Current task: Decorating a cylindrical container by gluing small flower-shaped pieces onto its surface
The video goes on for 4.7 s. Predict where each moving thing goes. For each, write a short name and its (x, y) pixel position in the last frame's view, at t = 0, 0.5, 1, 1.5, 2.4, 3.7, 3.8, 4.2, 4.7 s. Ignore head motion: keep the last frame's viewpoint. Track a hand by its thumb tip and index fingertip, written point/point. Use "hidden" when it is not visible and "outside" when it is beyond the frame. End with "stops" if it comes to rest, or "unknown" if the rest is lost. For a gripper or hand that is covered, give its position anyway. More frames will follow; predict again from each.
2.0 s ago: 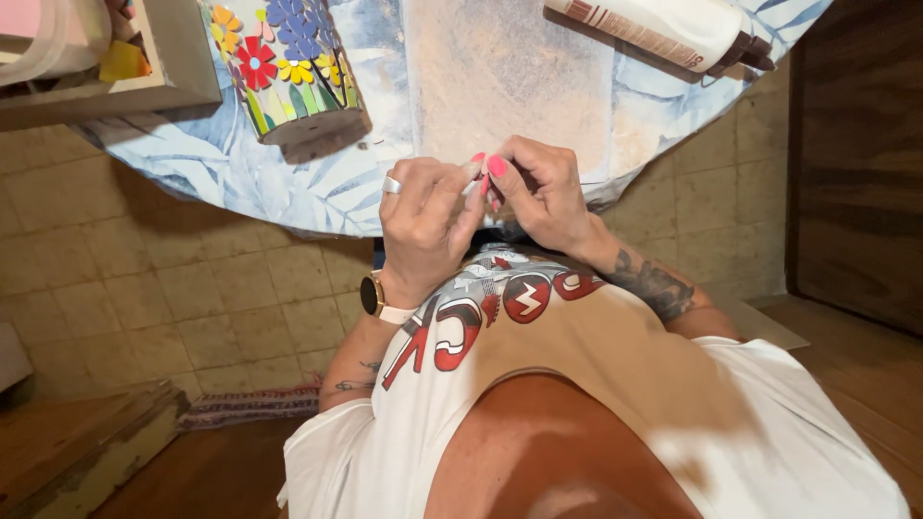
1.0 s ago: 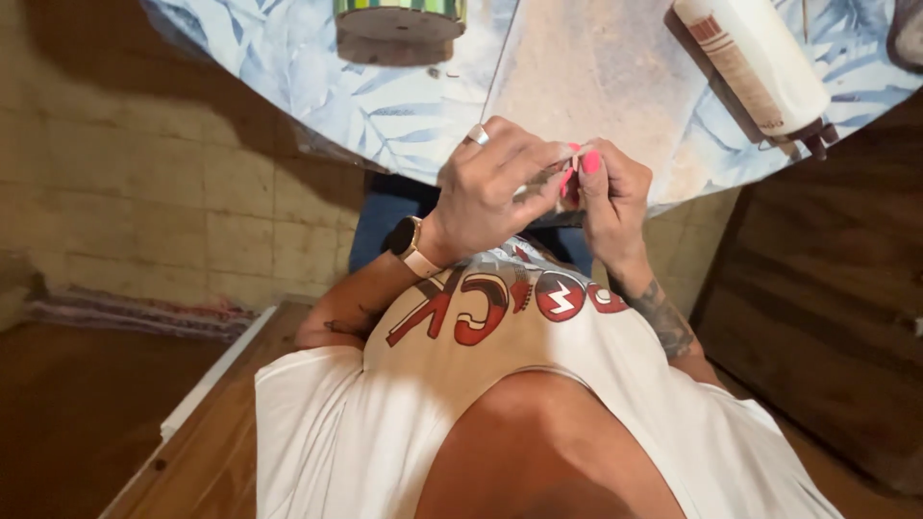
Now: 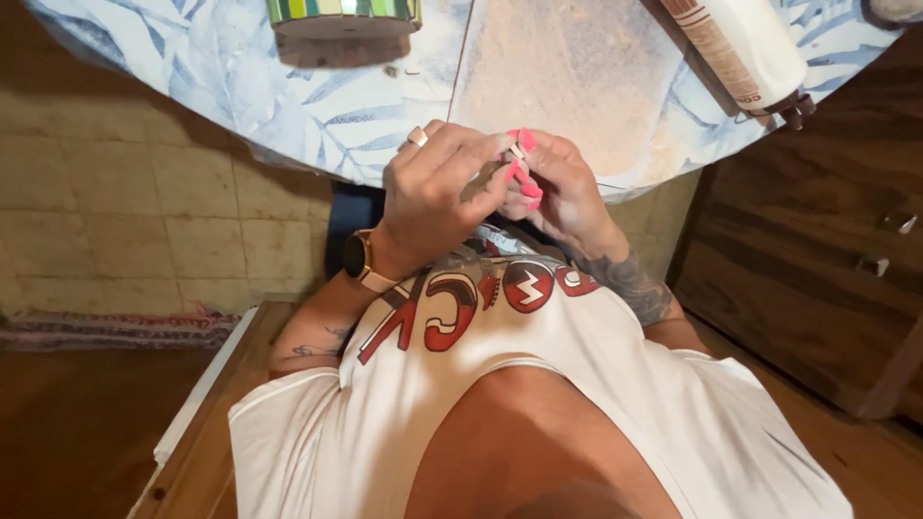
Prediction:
small pale pink petal tile: (516, 151) (527, 157) (532, 145) (534, 147) hidden hidden hidden (515, 126) (516, 129)
left hand: (507, 161)/(506, 142) (515, 170)/(525, 151) (521, 156)/(530, 137) (522, 167)/(533, 160) (499, 220)/(482, 164) (496, 215)/(478, 162) (499, 211)/(478, 160) (511, 157)/(516, 123) (517, 151)/(518, 125)
right hand: (523, 144)/(503, 164) (534, 151)/(516, 187) (546, 143)/(531, 166) (544, 150)/(527, 186) (534, 144)/(540, 139) (598, 160)/(600, 153) (599, 142)/(598, 137) (531, 118)/(524, 151) (532, 116)/(524, 153)

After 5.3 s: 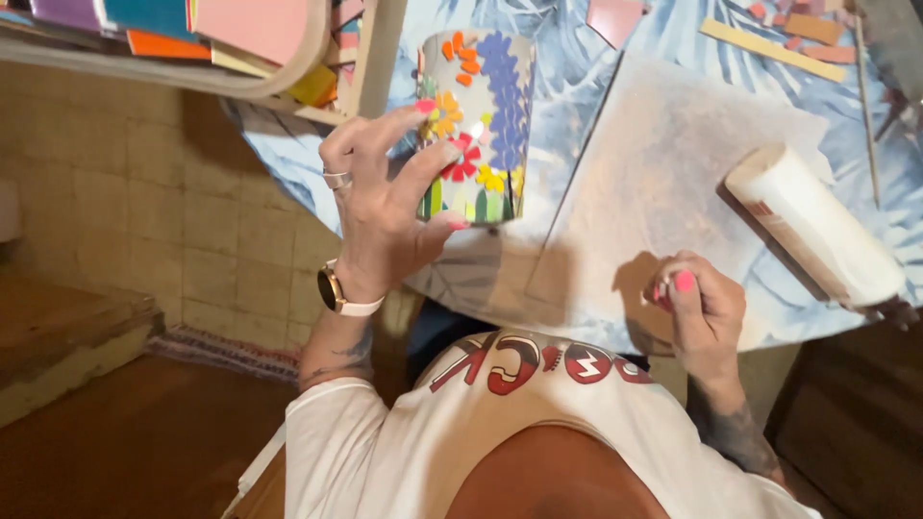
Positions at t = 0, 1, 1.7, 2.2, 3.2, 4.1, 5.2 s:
cylindrical pot with mosaic flowers: (475, 127) (473, 122) (472, 127) (458, 205) stops
white glue bottle with brown nozzle: (815, 231) (815, 231) (815, 231) (815, 231) (815, 231) (815, 231) (919, 309)
small pale pink petal tile: (665, 278) (647, 259) (652, 259) (599, 310) (622, 360) (576, 367) (618, 369)
left hand: (472, 224)/(457, 146) (473, 217)/(459, 124) (457, 226)/(443, 123) (590, 351)/(592, 319) (603, 373)/(608, 343) (562, 376)/(568, 369) (615, 366)/(590, 370)
right hand: (681, 273)/(654, 300) (655, 254)/(643, 278) (661, 259)/(643, 272) (609, 305)/(593, 329) (628, 366)/(619, 360) (576, 369)/(588, 359) (911, 340)/outside

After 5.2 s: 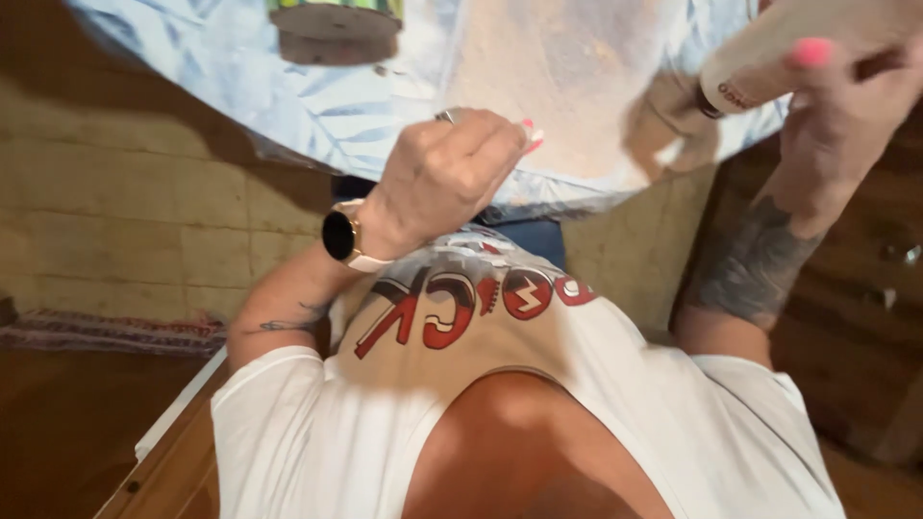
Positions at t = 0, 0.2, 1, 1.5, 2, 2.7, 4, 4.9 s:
cylindrical pot with mosaic flowers: (336, 17) (336, 17) (336, 17) (336, 17) (336, 17) (336, 17) outside outside
white glue bottle with brown nozzle: (815, 40) (828, 107) (813, 121) (813, 125) (737, 25) (817, 113) hidden hidden
small pale pink petal tile: (537, 136) (553, 141) (555, 156) (557, 155) (563, 188) (538, 151) outside outside
left hand: (533, 130)/(507, 148) (548, 134)/(513, 161) (546, 145)/(523, 166) (545, 143)/(521, 170) (561, 200)/(554, 205) (522, 143)/(521, 147) outside outside
right hand: (812, 62)/outside (893, 122)/outside (812, 173)/(850, 59) (807, 172)/(846, 60) (702, 51)/outside (549, 208)/(556, 186) outside outside

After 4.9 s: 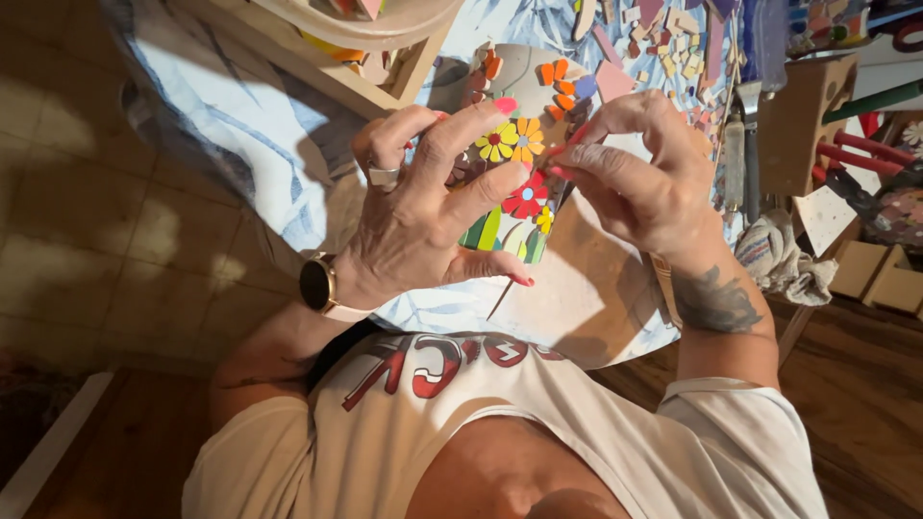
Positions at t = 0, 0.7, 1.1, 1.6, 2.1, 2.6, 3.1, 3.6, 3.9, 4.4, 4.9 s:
cylindrical pot with mosaic flowers: (519, 153) (531, 146) (538, 138) (537, 138) stops
left hand: (527, 288)/(522, 168) (541, 279)/(536, 165) (540, 277)/(541, 160) (547, 277)/(542, 159) (544, 276)/(545, 160) (547, 277)/(541, 162) (548, 275)/(539, 156) (547, 280)/(539, 161) (547, 277)/(538, 159) (547, 284)/(546, 163) (545, 281)/(548, 164)
right hand: (554, 164)/(562, 145) (572, 171)/(574, 145) (595, 150)/(583, 137) (577, 145)/(564, 135) (568, 156)/(568, 142) (566, 159)/(560, 139) (564, 159)/(560, 141) (572, 164)/(566, 150) (572, 169)/(564, 155) (610, 164)/(594, 153) (600, 158)/(582, 149)

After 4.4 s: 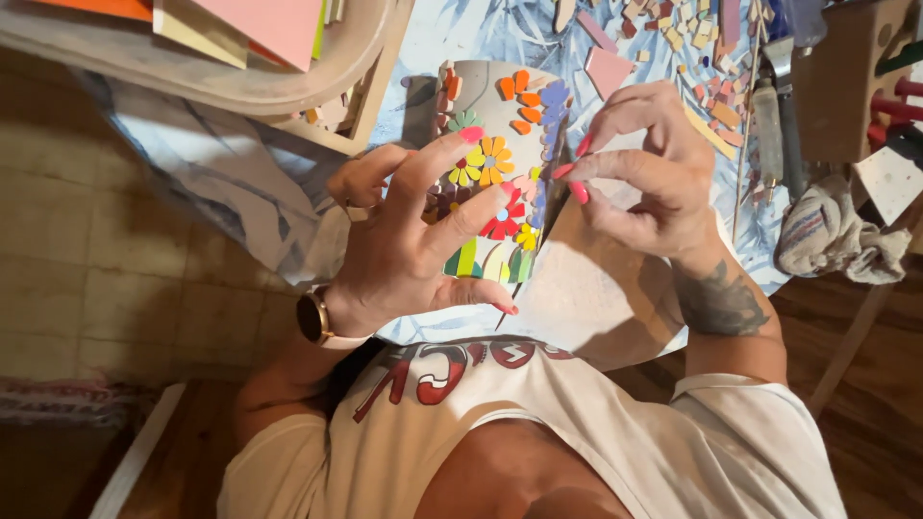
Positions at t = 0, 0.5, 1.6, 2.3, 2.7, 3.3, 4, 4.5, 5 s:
cylindrical pot with mosaic flowers: (496, 170) (500, 170) (502, 171) (505, 173) (505, 173) (520, 174) (513, 178) stops
left hand: (511, 320)/(510, 188) (515, 313)/(516, 187) (515, 325)/(517, 194) (525, 321)/(510, 195) (523, 324)/(507, 203) (527, 329)/(503, 194) (522, 330)/(507, 194) stops
right hand: (584, 178)/(566, 168) (572, 173)/(552, 166) (572, 179)/(544, 166) (569, 176)/(546, 169) (577, 172)/(556, 163) (567, 172)/(546, 161) (551, 225)/(542, 180) (546, 213)/(549, 191) (566, 217)/(550, 170)

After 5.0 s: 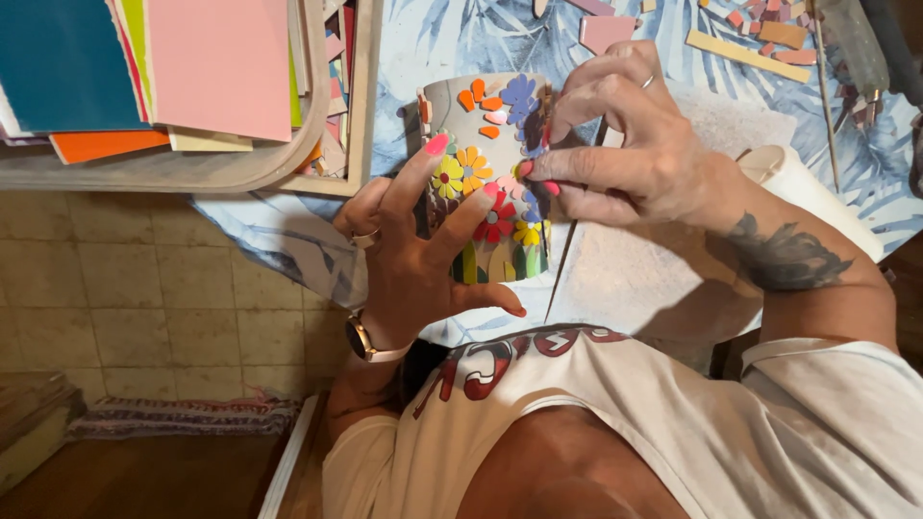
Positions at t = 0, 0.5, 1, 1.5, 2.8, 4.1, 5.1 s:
left hand: (527, 320)/(490, 197) (530, 320)/(491, 198) (526, 324)/(489, 202) (521, 329)/(483, 201) (470, 379)/(444, 245) (620, 370)/(620, 337) (725, 367)/(726, 338)
right hand: (550, 203)/(527, 160) (544, 213)/(519, 177) (556, 196)/(535, 158) (544, 165)/(524, 156) (648, 158)/(622, 91) (619, 319)/(605, 329) (685, 320)/(671, 328)

